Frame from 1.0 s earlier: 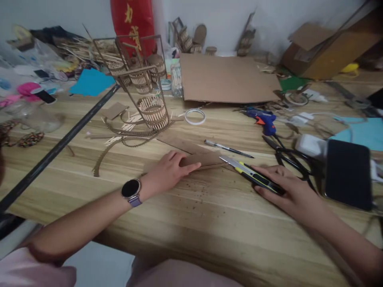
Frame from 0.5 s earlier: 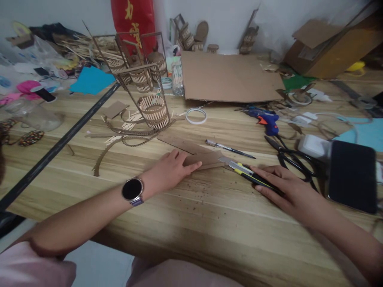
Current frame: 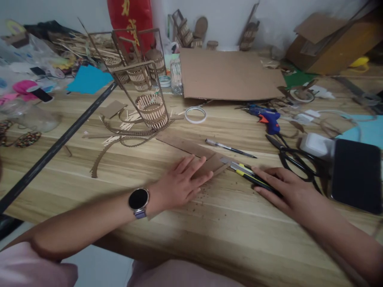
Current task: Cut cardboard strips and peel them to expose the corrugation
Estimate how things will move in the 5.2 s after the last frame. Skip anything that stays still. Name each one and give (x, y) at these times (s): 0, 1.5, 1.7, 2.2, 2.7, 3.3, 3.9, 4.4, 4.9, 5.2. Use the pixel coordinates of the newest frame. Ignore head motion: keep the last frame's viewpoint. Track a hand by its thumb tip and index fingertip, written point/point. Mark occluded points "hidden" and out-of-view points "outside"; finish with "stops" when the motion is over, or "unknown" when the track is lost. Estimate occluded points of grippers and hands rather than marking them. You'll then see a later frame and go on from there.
yellow and black utility knife: (256, 179) (253, 191) (250, 191) (247, 203) (244, 206) (245, 203) (241, 207) (235, 219) (232, 224) (232, 223)
wide brown cardboard piece: (190, 179) (192, 190) (192, 190) (192, 190) (191, 190) (188, 191) stops
left hand: (199, 188)/(210, 173) (200, 196)/(214, 176) (199, 196)/(213, 174) (198, 196)/(210, 172) (199, 195)/(211, 172) (204, 202)/(220, 176) (204, 202)/(221, 177) (206, 186)/(221, 179) (206, 187)/(221, 174) (205, 186)/(221, 180)
right hand: (258, 187)/(248, 168) (254, 199)/(245, 180) (254, 201)/(243, 181) (252, 212)/(242, 191) (252, 218)/(242, 194) (250, 212)/(240, 192) (249, 221)/(239, 197) (246, 232)/(234, 208) (242, 239)/(232, 212) (238, 237)/(230, 210)

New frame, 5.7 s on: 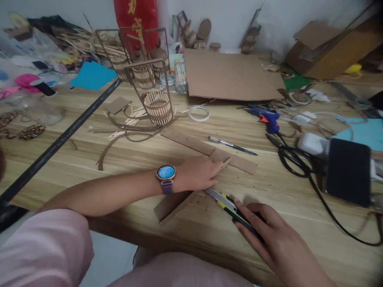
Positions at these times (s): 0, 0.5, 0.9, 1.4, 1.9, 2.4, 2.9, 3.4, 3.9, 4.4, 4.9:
yellow and black utility knife: (233, 210) (232, 205) (231, 203) (229, 211) (225, 214) (221, 220) (215, 222) (210, 228) (196, 233) (255, 202) (257, 175)
wide brown cardboard piece: (190, 186) (194, 183) (194, 181) (194, 182) (194, 181) (195, 181) stops
left hand: (215, 178)/(218, 169) (218, 176)/(226, 164) (221, 175)/(232, 170) (221, 175)/(234, 168) (221, 174)/(235, 168) (221, 173)/(234, 167) (221, 173)/(234, 168) (220, 173)/(234, 167) (220, 172)/(235, 167) (204, 153)/(197, 158) (199, 186)/(192, 191)
right hand: (241, 224)/(232, 202) (236, 212)/(227, 193) (235, 211)/(226, 192) (235, 221)/(226, 198) (230, 226)/(224, 202) (225, 231)/(217, 206) (223, 235)/(213, 211) (217, 238)/(207, 217) (205, 238)/(195, 222) (256, 212)/(250, 186) (254, 182)/(258, 166)

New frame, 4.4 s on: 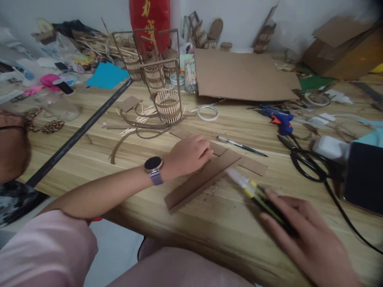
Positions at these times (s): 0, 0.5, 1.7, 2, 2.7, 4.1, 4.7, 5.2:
yellow and black utility knife: (265, 204) (268, 177) (281, 178) stops
thin cardboard strip: (205, 186) (211, 181) (185, 210) (192, 208) (191, 209) (193, 212) (195, 211) (189, 212)
small scrap of clear tape: hidden (245, 170) (231, 179) hidden hidden hidden hidden hidden
left hand: (213, 152)/(205, 157) (207, 184)/(200, 189) (241, 179)/(232, 177) (233, 180)/(233, 171) (230, 189)/(235, 178) (231, 193)/(238, 187) (229, 186)/(233, 176) (231, 195)/(234, 178)
right hand: (266, 214)/(261, 188) (265, 185)/(269, 169) (231, 173)/(231, 163) (227, 175)/(230, 181) (231, 178)/(236, 183) (228, 180)/(235, 187) (230, 179)/(232, 184) (233, 182)/(233, 188)

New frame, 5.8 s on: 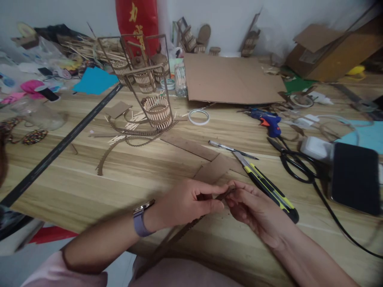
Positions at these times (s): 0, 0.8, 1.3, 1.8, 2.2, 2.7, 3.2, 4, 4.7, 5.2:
thin cardboard strip: (187, 228) (185, 224) (187, 224) (186, 221) (193, 211) (175, 210) (176, 215) (184, 207) (186, 210) (188, 213)
small scrap of clear tape: hidden (224, 188) (221, 189) (218, 191) (215, 192) (220, 198) (218, 193) (218, 194) hidden hidden
left hand: (227, 206)/(231, 188) (223, 194)/(224, 190) (223, 197)/(218, 201) (223, 190)/(217, 198) (219, 182)/(212, 188) (213, 167)/(209, 180) (226, 196)/(207, 196) (224, 193)/(206, 196) (233, 202)/(215, 201) (228, 190)/(206, 194)
right hand: (224, 195)/(228, 196) (223, 188)/(226, 191) (222, 186)/(226, 195) (218, 187)/(221, 198) (215, 190)/(221, 202) (227, 195)/(229, 210) (224, 190)/(225, 198) (221, 199)/(218, 204) (222, 198)/(226, 206) (218, 199)/(217, 205)

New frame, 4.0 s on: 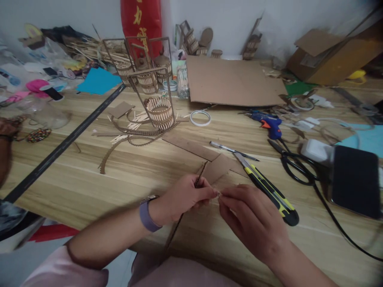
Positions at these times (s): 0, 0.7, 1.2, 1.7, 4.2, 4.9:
thin cardboard strip: (186, 206) (187, 208) (189, 212) (190, 213) (174, 245) (193, 173)
left hand: (225, 193)/(207, 196) (234, 201)/(216, 201) (229, 190)/(207, 194) (232, 198)/(210, 203) (231, 203)/(213, 211) (213, 170)/(221, 188)
right hand: (222, 198)/(219, 204) (223, 198)/(227, 205) (219, 199)/(218, 204) (218, 201)/(218, 208) outside (250, 179)/(250, 182)

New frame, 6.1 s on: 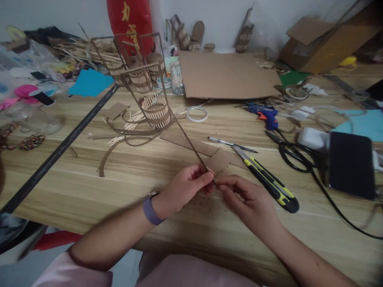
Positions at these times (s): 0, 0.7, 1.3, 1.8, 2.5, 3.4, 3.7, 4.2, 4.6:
thin cardboard strip: (191, 143) (198, 132) (204, 135) (207, 157) (229, 156) (216, 157) (210, 155) (221, 159) (224, 160)
left hand: (220, 173)/(213, 178) (218, 181)/(218, 177) (221, 182)/(220, 177) (222, 181)/(208, 197) (215, 194)/(211, 203) (216, 193)/(217, 199) (216, 189)/(215, 199) (214, 193)/(215, 203) (215, 196)/(212, 205)
right hand: (220, 185)/(216, 187) (216, 191)/(213, 194) (218, 191)/(213, 199) (224, 190)/(220, 196) (222, 191)/(221, 200) (223, 192)/(219, 192) (225, 188)/(219, 192) (226, 191)/(222, 194) (232, 182)/(229, 191)

